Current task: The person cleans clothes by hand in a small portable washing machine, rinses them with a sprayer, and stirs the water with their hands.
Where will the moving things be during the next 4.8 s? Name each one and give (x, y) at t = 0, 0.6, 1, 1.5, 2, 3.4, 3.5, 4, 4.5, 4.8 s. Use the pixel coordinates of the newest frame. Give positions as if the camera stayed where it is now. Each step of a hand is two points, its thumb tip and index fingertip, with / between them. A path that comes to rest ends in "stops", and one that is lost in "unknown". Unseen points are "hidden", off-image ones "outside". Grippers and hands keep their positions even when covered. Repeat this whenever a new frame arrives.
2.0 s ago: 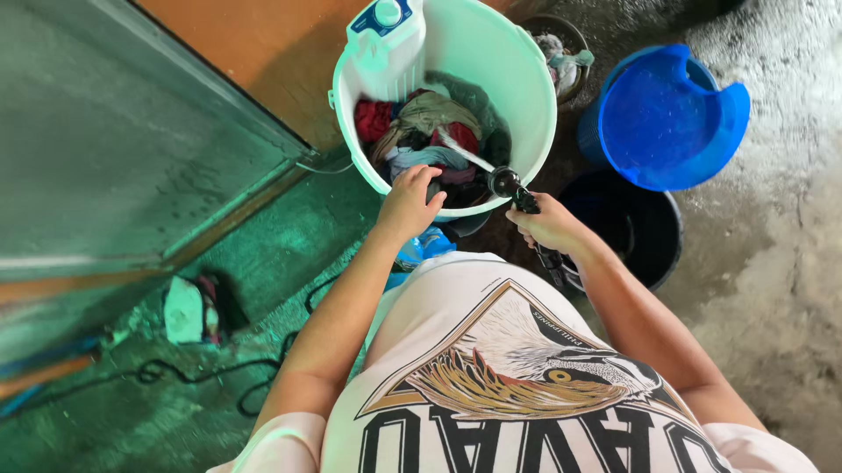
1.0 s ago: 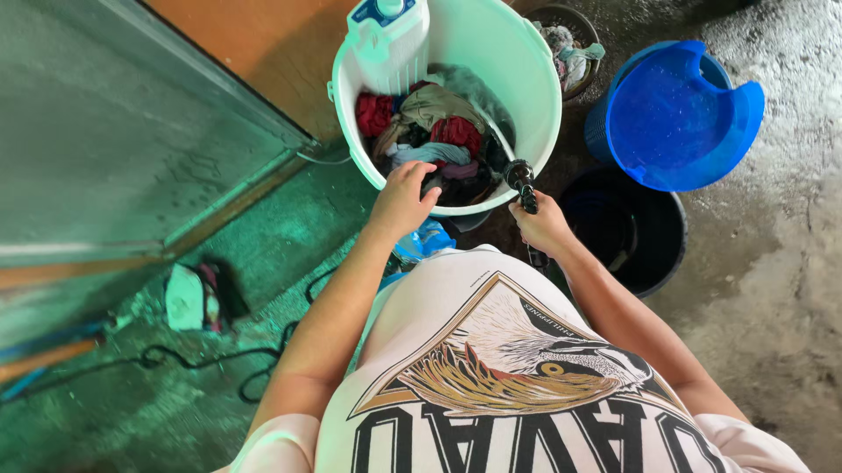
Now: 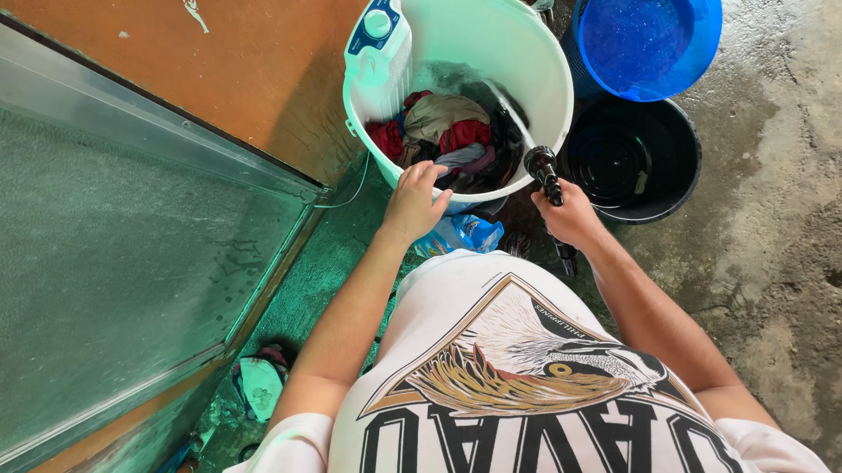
black hose spray nozzle: (547, 177) (537, 176) (539, 178) (537, 175) (524, 197) (526, 176) (522, 178) (512, 182) (530, 188) (550, 174)
left hand: (449, 194)/(443, 171) (450, 197)/(445, 175) (469, 189)/(461, 168) (487, 185)/(478, 170) (516, 158)/(504, 187) (476, 159)/(477, 165) (488, 146)/(487, 149) (488, 137)/(494, 147) (514, 142)/(515, 167) (523, 129)/(524, 154)
right hand: (534, 196)/(541, 203) (523, 194)/(534, 201) (532, 198)/(541, 205) (534, 196)/(534, 187) (530, 219)/(532, 206) (514, 191)/(525, 200) (511, 196)/(522, 203) (511, 203)/(517, 196) (543, 209)/(540, 190) (559, 210)/(556, 182)

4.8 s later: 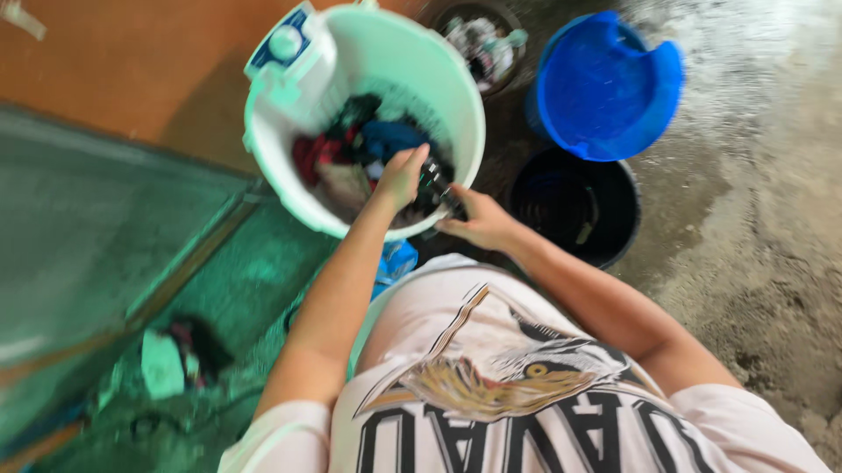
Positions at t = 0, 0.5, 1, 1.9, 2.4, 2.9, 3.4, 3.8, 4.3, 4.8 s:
black hose spray nozzle: (442, 189) (442, 191) (438, 181) (421, 198) (413, 194) (408, 192) (403, 184) stops
left hand: (424, 143)/(427, 167) (348, 187)/(341, 170) (340, 191)/(333, 168) (332, 189)/(322, 157) (342, 190)/(329, 153) (341, 188)/(324, 150) (325, 187)/(313, 152) (323, 188)/(313, 153) (322, 191)/(312, 157) (336, 187)/(323, 153)
right hand: (439, 223)/(444, 197) (437, 206)/(452, 212) (429, 191)/(441, 204) (412, 209)/(425, 224) (404, 206)/(418, 216) (401, 204)/(418, 216) (393, 194)/(406, 207) (390, 202)/(403, 214) (388, 195)/(402, 207) (393, 196)/(407, 201)

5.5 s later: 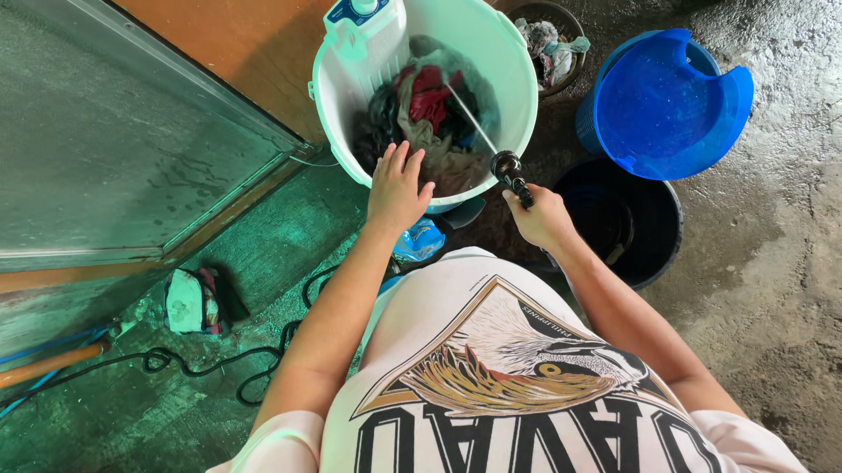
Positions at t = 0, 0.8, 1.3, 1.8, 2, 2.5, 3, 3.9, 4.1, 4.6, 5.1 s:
black hose spray nozzle: (513, 180) (509, 185) (499, 189) (492, 196) (480, 203) (488, 191) (479, 189) (474, 176) (488, 179) (495, 188) (495, 191)
left hand: (430, 186)/(419, 151) (410, 174)/(408, 137) (407, 174)/(406, 137) (407, 177)/(406, 141) (406, 178)/(405, 142) (406, 180)/(404, 144) (440, 155)/(436, 153) (443, 131)/(446, 134) (404, 164)/(397, 139) (406, 159)/(405, 116) (406, 168)/(407, 128)
right hand: (506, 193)/(517, 205) (497, 195)/(504, 209) (486, 199)/(495, 216) (481, 207)/(490, 225) (471, 213)/(481, 225) (475, 203)/(488, 218) (471, 206)/(487, 207) (462, 194)/(470, 210) (475, 192)/(484, 209) (480, 202)/(488, 214) (481, 207)/(491, 218)

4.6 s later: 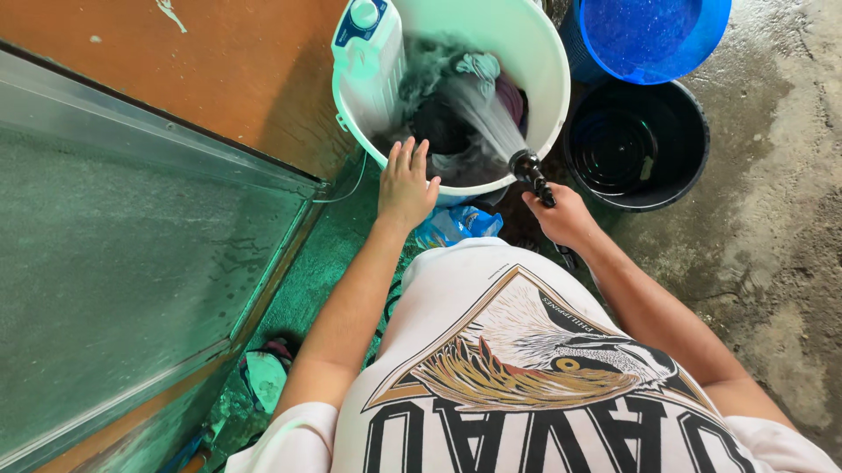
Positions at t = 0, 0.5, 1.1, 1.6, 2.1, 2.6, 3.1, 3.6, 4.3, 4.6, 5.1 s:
left hand: (437, 181)/(423, 140) (439, 188)/(428, 151) (452, 184)/(440, 151) (458, 192)/(445, 162) (460, 189)/(446, 161) (448, 175)/(439, 152) (443, 179)/(437, 157) (444, 182)/(438, 161) (449, 175)/(439, 154) (456, 185)/(444, 164) (455, 183)/(444, 162)
right hand: (524, 199)/(534, 208) (526, 204)/(538, 211) (531, 210)/(540, 212) (536, 194)/(537, 190) (537, 200)/(539, 196) (529, 194)/(531, 194) (521, 197)/(524, 197) (519, 197)/(525, 203) (523, 201)/(527, 203) (531, 206)/(533, 204) (529, 196)/(532, 189)

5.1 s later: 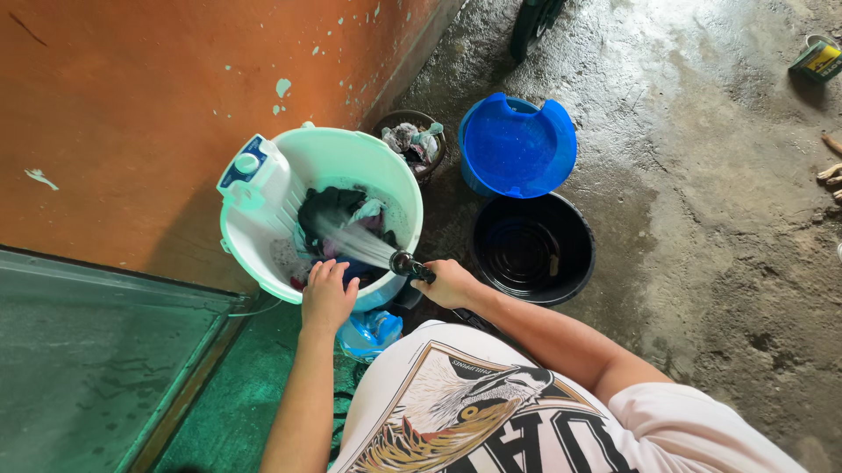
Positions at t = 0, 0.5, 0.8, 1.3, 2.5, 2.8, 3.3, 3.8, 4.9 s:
black hose spray nozzle: (413, 269) (406, 260) (403, 261) (397, 278) (399, 273) (399, 264) (405, 259) (411, 258) (413, 257)
left hand: (356, 281)/(345, 265) (340, 279)/(331, 257) (332, 277)/(323, 247) (387, 277)/(401, 266) (344, 276)/(334, 244) (346, 275)/(336, 244) (350, 267)/(339, 239) (355, 266)/(342, 237) (357, 271)/(342, 241)
right hand: (415, 284)/(421, 278) (403, 275)/(412, 277) (399, 275)/(406, 276) (393, 295)/(399, 281) (403, 295)/(414, 296) (404, 288)/(413, 291) (413, 281)/(425, 288) (418, 279)/(433, 285) (420, 277)/(435, 284)

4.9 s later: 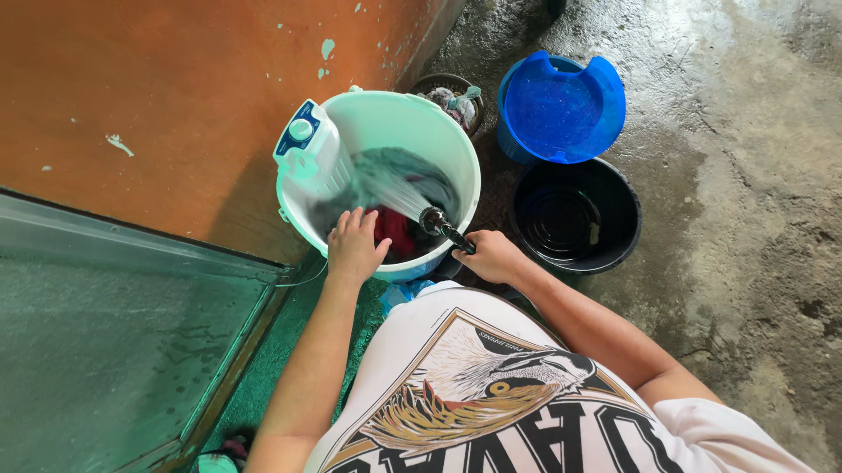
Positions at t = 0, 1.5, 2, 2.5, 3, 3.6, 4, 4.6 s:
black hose spray nozzle: (447, 231) (445, 232) (445, 231) (447, 232) (446, 231) (440, 236) (432, 242) (428, 242)
left hand: (387, 244)/(372, 213) (386, 242)/(372, 211) (386, 242)/(372, 212) (387, 245)/(372, 214) (386, 249)/(374, 217) (382, 248)/(369, 217) (380, 249)/(366, 219) (368, 250)/(348, 208)
right hand: (455, 253)/(470, 260) (454, 256)/(468, 261) (454, 255)/(468, 261) (455, 256)/(469, 262) (455, 255)/(473, 264) (448, 260)/(465, 270) (440, 266)/(457, 274) (436, 265)/(452, 273)

